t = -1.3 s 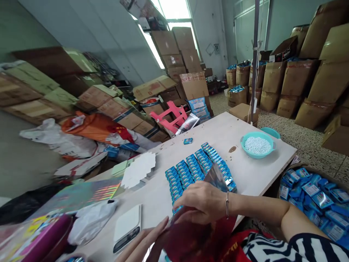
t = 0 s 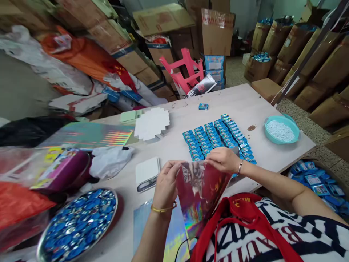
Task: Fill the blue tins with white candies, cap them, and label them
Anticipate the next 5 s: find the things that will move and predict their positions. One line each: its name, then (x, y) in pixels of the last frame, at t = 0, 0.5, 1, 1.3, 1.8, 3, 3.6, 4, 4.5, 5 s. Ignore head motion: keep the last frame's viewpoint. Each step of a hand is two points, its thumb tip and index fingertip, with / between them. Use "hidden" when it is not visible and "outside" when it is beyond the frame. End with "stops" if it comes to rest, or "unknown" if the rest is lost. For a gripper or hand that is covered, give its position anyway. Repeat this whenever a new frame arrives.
holographic sticker sheet: (199, 193) (207, 187) (217, 169) (220, 169) (220, 165) (216, 162) stops
small holographic label strip: hidden hidden hidden hidden hidden (230, 138) (244, 138) (242, 137) (241, 139) (238, 137)
left hand: (182, 163)/(180, 165) (189, 160)/(185, 159) (215, 143)/(212, 149) (215, 139)/(210, 146) (218, 137)/(217, 135) (228, 137)/(226, 141) (240, 136)/(239, 140) (239, 138)/(239, 140) (239, 139)/(236, 139) (233, 137)/(232, 138)
right hand: (205, 163)/(207, 164) (212, 152)/(217, 155) (222, 141)/(224, 144) (221, 138)/(224, 140) (220, 132)/(224, 137) (237, 132)/(233, 140) (246, 135)/(247, 139) (245, 134)/(246, 137) (245, 137)/(245, 138) (245, 138)/(242, 135)

